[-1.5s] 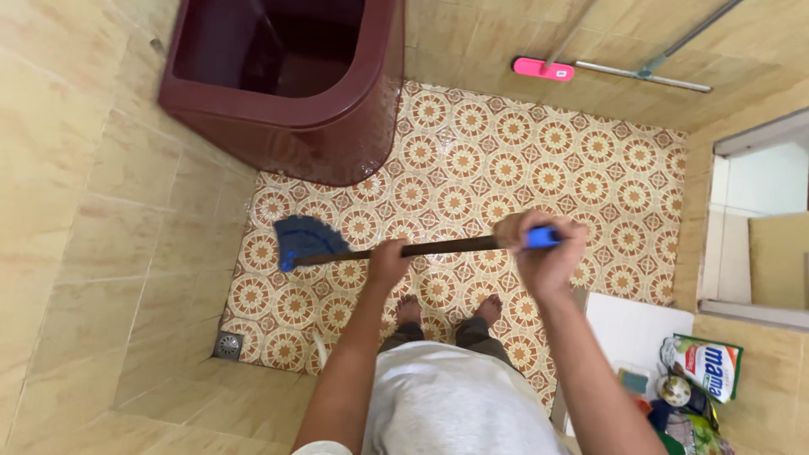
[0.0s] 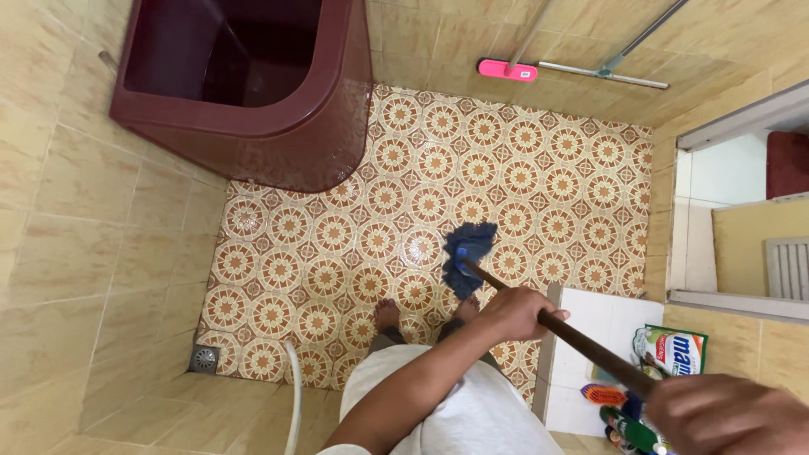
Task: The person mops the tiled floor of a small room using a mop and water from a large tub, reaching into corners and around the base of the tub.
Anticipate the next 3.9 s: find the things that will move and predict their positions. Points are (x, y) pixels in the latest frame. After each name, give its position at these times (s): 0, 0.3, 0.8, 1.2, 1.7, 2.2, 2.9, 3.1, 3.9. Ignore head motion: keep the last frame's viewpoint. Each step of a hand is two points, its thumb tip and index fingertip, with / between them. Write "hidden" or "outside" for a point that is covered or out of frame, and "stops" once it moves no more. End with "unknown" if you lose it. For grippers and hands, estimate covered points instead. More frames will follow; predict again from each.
blue mop with brown handle: (496, 283) (435, 260) (290, 227) (326, 229) (541, 236) (594, 225) (410, 228) (390, 240) (601, 226)
left hand: (567, 316)/(535, 335) (499, 286)/(503, 285) (347, 248)/(334, 236) (375, 241)/(372, 232) (572, 270)/(571, 271) (647, 269)/(625, 272) (439, 248)/(422, 228) (419, 252)/(403, 237) (617, 267)/(610, 269)
right hand: outside (725, 392)/(711, 390) (424, 250)/(427, 270) (509, 231)/(517, 261) (755, 345)/(764, 358) outside (587, 206)/(580, 225) (535, 218)/(529, 243) outside

